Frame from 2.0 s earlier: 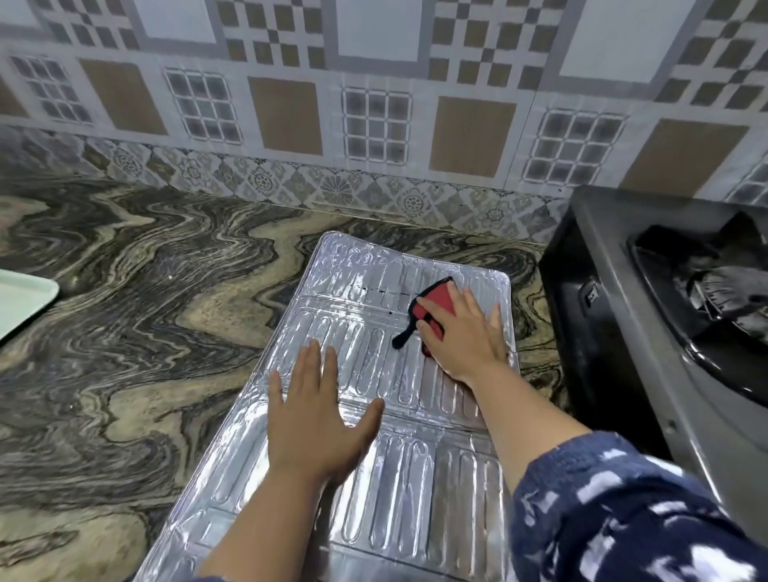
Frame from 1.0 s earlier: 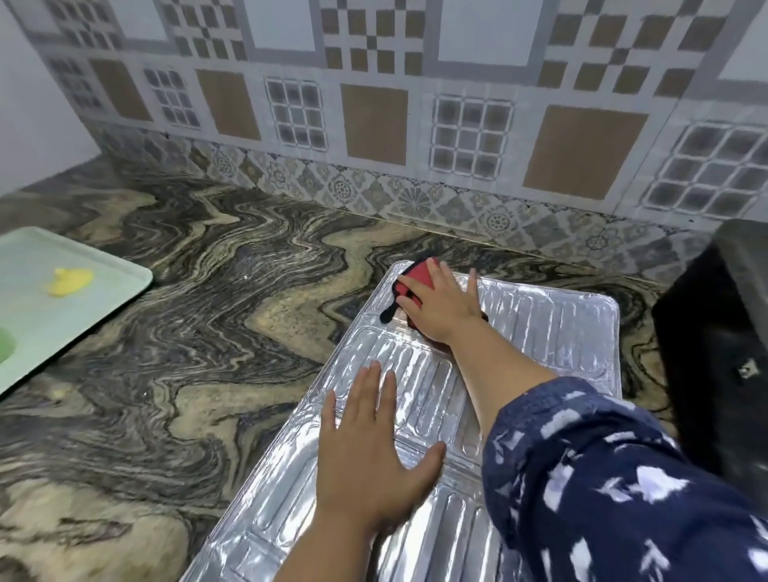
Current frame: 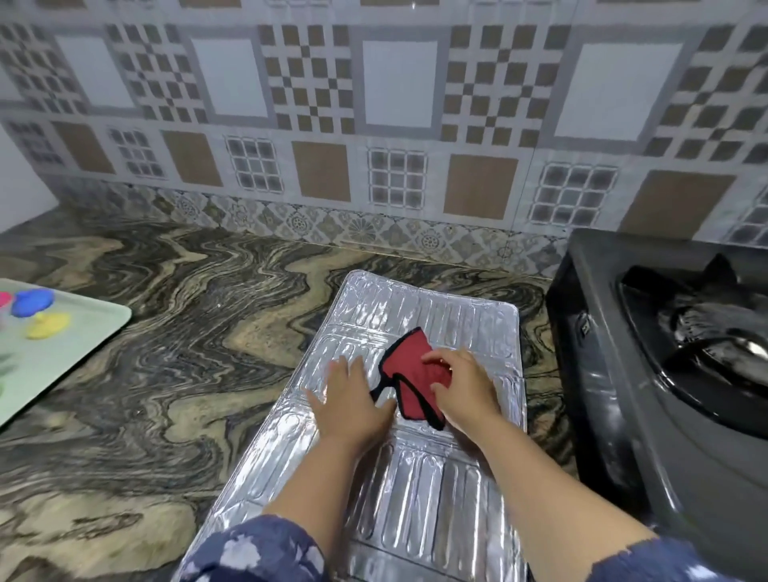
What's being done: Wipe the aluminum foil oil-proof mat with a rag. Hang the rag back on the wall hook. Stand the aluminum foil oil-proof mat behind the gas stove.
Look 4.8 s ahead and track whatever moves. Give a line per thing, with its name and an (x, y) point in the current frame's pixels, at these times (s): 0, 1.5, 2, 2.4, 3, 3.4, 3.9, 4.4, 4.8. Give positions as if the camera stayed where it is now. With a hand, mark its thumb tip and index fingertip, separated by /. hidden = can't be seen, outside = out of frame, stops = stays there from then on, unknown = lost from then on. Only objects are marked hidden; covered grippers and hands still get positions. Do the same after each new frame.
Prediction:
red rag with black trim: (415, 374) outside outside outside outside outside stops
folding aluminum foil mat: (390, 468) (390, 468) (390, 468) (390, 468) (390, 468) (390, 468) (390, 468) (376, 567) (386, 580)
left hand: (393, 393)/(361, 354) outside outside outside outside (514, 27)/outside (363, 361)/(363, 338) (241, 534)/(243, 490) outside
right hand: (432, 384)/(420, 356) outside outside outside outside outside (434, 373)/(430, 350) (282, 517)/(279, 486) (221, 575)/(186, 539)

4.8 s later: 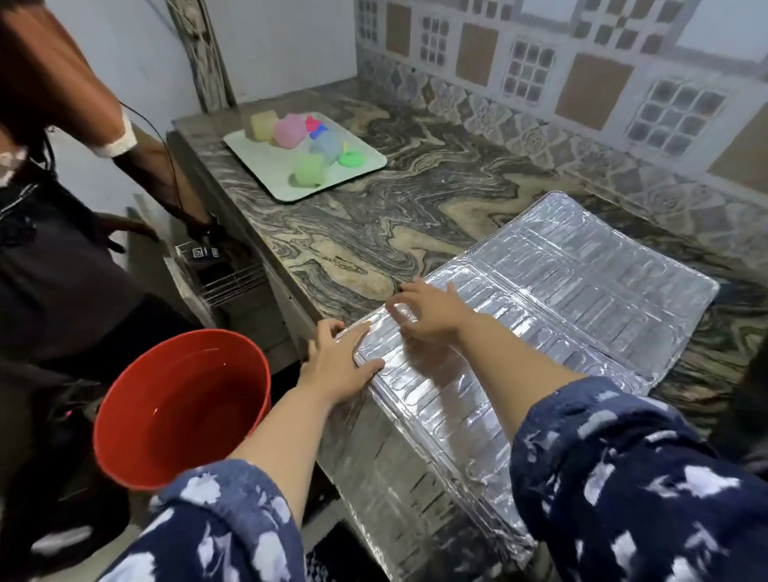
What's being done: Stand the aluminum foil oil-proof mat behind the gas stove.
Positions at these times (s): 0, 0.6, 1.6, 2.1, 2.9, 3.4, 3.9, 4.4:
folding aluminum foil mat: (486, 402) (485, 415) (461, 286) (473, 183) (506, 115) (499, 138) (616, 9) outside
left hand: (382, 360)/(369, 326) (392, 339)/(380, 300) (405, 165)/(417, 138) (430, 41)/(435, 43) (428, 6)/outside (433, 39)/(472, 15) outside outside
right hand: (400, 323)/(387, 296) (429, 303)/(418, 285) (513, 156)/(492, 145) (573, 66)/(547, 40) (682, 21)/outside (640, 78)/(614, 23) outside outside

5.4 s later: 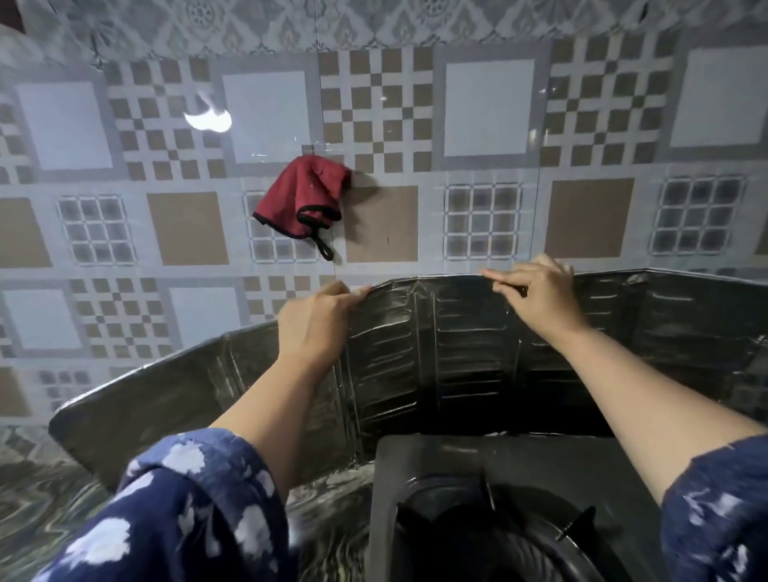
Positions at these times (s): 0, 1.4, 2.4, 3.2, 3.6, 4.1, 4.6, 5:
folding aluminum foil mat: (432, 366) (443, 387) (484, 368) (486, 371) (503, 377) (529, 371) (512, 395) (556, 372)
left hand: (344, 299)/(368, 279) (360, 332)/(390, 314) (309, 342)/(316, 349) (315, 379)/(332, 343) (350, 360)/(357, 340) (372, 357)/(360, 337) (372, 364)/(353, 355) (352, 377)/(364, 354)
right hand: (496, 287)/(485, 265) (465, 324)/(448, 315) (392, 326)/(376, 325) (405, 324)/(372, 319) (407, 326)/(376, 321) (412, 327)/(388, 320) (462, 343)/(443, 334) (439, 346)/(418, 333)

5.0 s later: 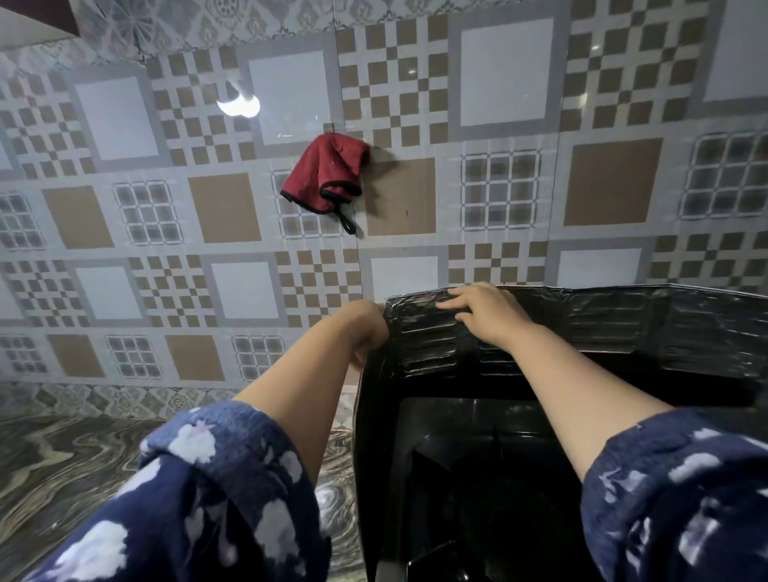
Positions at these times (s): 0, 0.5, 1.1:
folding aluminum foil mat: (570, 336) (535, 338) (550, 341)
left hand: (372, 339)/(384, 320) (381, 325)/(389, 303) (392, 334)/(398, 306)
right hand: (456, 313)/(436, 301) (411, 298)/(400, 291) (411, 304)/(398, 290)

